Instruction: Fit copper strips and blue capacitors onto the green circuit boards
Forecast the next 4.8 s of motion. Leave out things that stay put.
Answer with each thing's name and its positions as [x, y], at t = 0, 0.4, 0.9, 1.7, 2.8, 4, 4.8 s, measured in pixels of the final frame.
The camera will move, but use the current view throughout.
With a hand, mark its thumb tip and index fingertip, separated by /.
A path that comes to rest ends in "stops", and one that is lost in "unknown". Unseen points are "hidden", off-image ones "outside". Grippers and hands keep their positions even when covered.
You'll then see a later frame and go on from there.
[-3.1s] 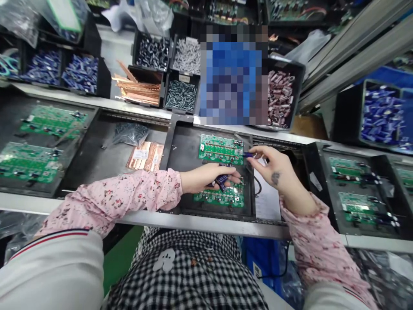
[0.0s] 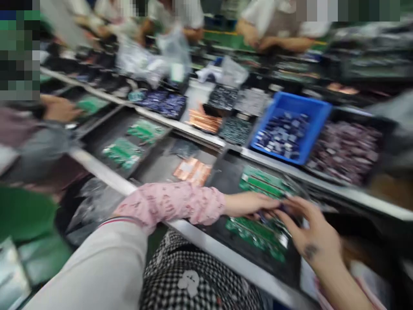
handful of blue capacitors: [266, 214] [267, 215] [262, 222] [264, 217] [246, 228] [254, 259] [253, 270]
blue capacitor: [284, 207] [286, 212] [296, 200] [293, 205] stops
blue capacitor: hidden hidden hidden [281, 214] [296, 204] [303, 206] [303, 206]
left hand: [284, 203]/[281, 214] [287, 205]/[282, 215] [277, 212]/[284, 219] [281, 214]/[286, 219] [251, 223]/[251, 214] [263, 260]/[273, 258] [273, 261]/[269, 272]
right hand: [277, 210]/[284, 199] [281, 213]/[282, 205] [299, 202]/[291, 199] [292, 214]/[287, 202] [298, 211]/[294, 209] [288, 245]/[282, 238] [278, 274]/[273, 263]

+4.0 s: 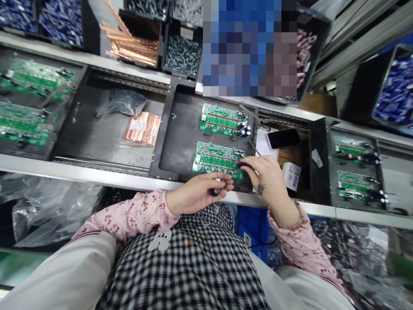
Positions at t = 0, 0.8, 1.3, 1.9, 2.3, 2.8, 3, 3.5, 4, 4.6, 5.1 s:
blue capacitor: hidden [226, 190] [237, 172] [245, 176] stops
blue capacitor: hidden hidden hidden [257, 157] [273, 166] [276, 161] [270, 172] [259, 170] [256, 170] [263, 172] [270, 173]
blue capacitor: hidden hidden hidden hidden hidden hidden hidden hidden [267, 144] [276, 169] [276, 180]
left hand: [223, 184]/[230, 179] [231, 181]/[228, 190] [237, 130]/[239, 140] [269, 158]/[253, 159] [253, 129]/[247, 125] [239, 83]/[238, 75] [238, 80]/[236, 75] [240, 78]/[238, 68] [269, 139]/[270, 140] [272, 163]/[274, 162] [276, 83]/[290, 71]
right hand: [242, 165]/[238, 162] [235, 188]/[231, 182] [240, 175]/[240, 175] [255, 179]/[256, 169] [265, 168]/[269, 160] [272, 163]/[268, 160] [269, 174]/[264, 171] [259, 172]/[257, 169] [260, 172]/[257, 169] [275, 174]/[276, 162] [276, 182]/[276, 177]

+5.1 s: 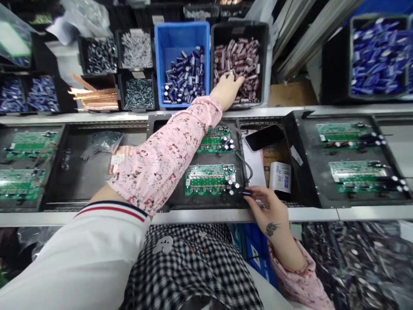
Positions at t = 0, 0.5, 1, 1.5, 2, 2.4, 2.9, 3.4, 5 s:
black tray with two green circuit boards: [197, 161] [197, 161] [197, 161] [197, 161] [197, 161] [197, 161] [197, 161] [197, 161] [253, 164]
black tray with two green circuit boards: [19, 164] [19, 164] [19, 164] [19, 164] [19, 164] [19, 164] [19, 164] [28, 165] [182, 165]
blue capacitor: [247, 192] [240, 191] [236, 191] hidden hidden hidden hidden hidden hidden
brown capacitor: hidden [231, 73] [229, 73] [209, 175] [190, 147] [190, 147] [187, 150] [187, 150] hidden
brown capacitor: hidden hidden hidden hidden [162, 193] [160, 182] [194, 151] [202, 148] hidden
left hand: [231, 93]/[242, 78] [228, 92]/[239, 91] [224, 89]/[233, 84] [205, 169]/[205, 163] [161, 198]/[168, 189] [157, 180]/[163, 182] [140, 198]/[143, 189] [70, 205]/[74, 210] [201, 228]/[214, 204]
right hand: [246, 193]/[245, 189] [241, 193]/[242, 191] [237, 196]/[232, 192] [209, 187]/[209, 171] [188, 150]/[187, 149] [187, 149]/[186, 149] [191, 159]/[191, 156] [201, 149]/[199, 149] [216, 204]/[217, 199]

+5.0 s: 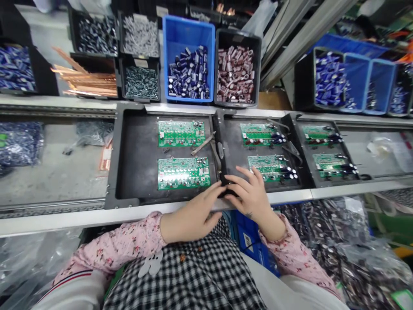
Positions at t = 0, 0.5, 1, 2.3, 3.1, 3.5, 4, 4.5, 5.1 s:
black tray with two green circuit boards: [261, 152] hidden hidden [331, 143] stops
small grey component: hidden hidden hidden [215, 138] [216, 125] [217, 127] [217, 127] [211, 129] hidden
left hand: [218, 214]/[228, 191] [134, 105]/[139, 96] [150, 53]/[144, 47] [209, 135]/[209, 127] [151, 54]/[144, 44] [144, 49]/[144, 44] [140, 39]/[140, 29] [200, 117]/[197, 118] [183, 115]/[183, 109]

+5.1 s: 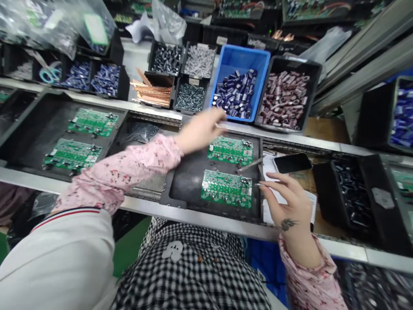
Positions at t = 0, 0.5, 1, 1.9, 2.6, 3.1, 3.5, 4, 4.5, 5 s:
small grey component: [259, 184] [251, 185] [251, 185] hidden hidden hidden hidden hidden hidden hidden
small dark green capacitor: hidden hidden hidden [249, 167] [253, 145] hidden hidden hidden hidden hidden
small dark green capacitor: hidden hidden hidden hidden hidden [241, 159] [262, 184] [252, 183] [253, 183] hidden
bunch of copper strips: hidden hidden hidden hidden hidden hidden hidden [158, 88] [232, 133] [245, 147]
left hand: [223, 132]/[224, 126] [201, 103]/[195, 100] [192, 90]/[193, 89] [251, 169]/[250, 164] [241, 164]/[245, 162] [242, 158]/[243, 164] [170, 98]/[172, 96] [155, 84]/[155, 83] [221, 138]/[216, 145] [233, 155]/[231, 161]
right hand: [261, 186]/[255, 183] [255, 186]/[252, 188] [254, 185]/[252, 188] [252, 170]/[246, 168] [255, 146]/[252, 149] [243, 161]/[239, 158] [262, 184]/[261, 184] [256, 184]/[252, 183] [255, 184]/[251, 183] [250, 170]/[251, 160]

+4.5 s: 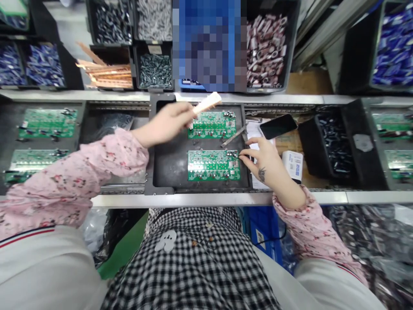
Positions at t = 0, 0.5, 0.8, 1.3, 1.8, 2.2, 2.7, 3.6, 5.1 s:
bunch of copper strips: [205, 104] [221, 118] [216, 109] [186, 96] [216, 93] [187, 96] [209, 126] hidden hidden
copper strip: hidden hidden [215, 112] [206, 122] [208, 122] stops
copper strip: hidden hidden hidden hidden [215, 101] [205, 131] [212, 131] stops
copper strip: hidden hidden hidden hidden hidden hidden [201, 145] [206, 161] [206, 161]
copper strip: hidden hidden hidden hidden hidden hidden hidden [203, 145] [214, 171]
left hand: [194, 113]/[190, 122] [211, 129]/[210, 137] [209, 115]/[208, 123] [175, 97]/[178, 101] [198, 109]/[201, 104] [178, 109]/[182, 113] [197, 133]/[198, 141] [188, 148]/[196, 151] [217, 75]/[217, 57]
right hand: [240, 156]/[237, 156] [230, 141]/[230, 131] [209, 126]/[201, 126] [216, 124]/[212, 126] [208, 120]/[202, 118] [211, 131]/[206, 133] [210, 149]/[202, 148] [212, 161]/[203, 155] [225, 149]/[224, 152]

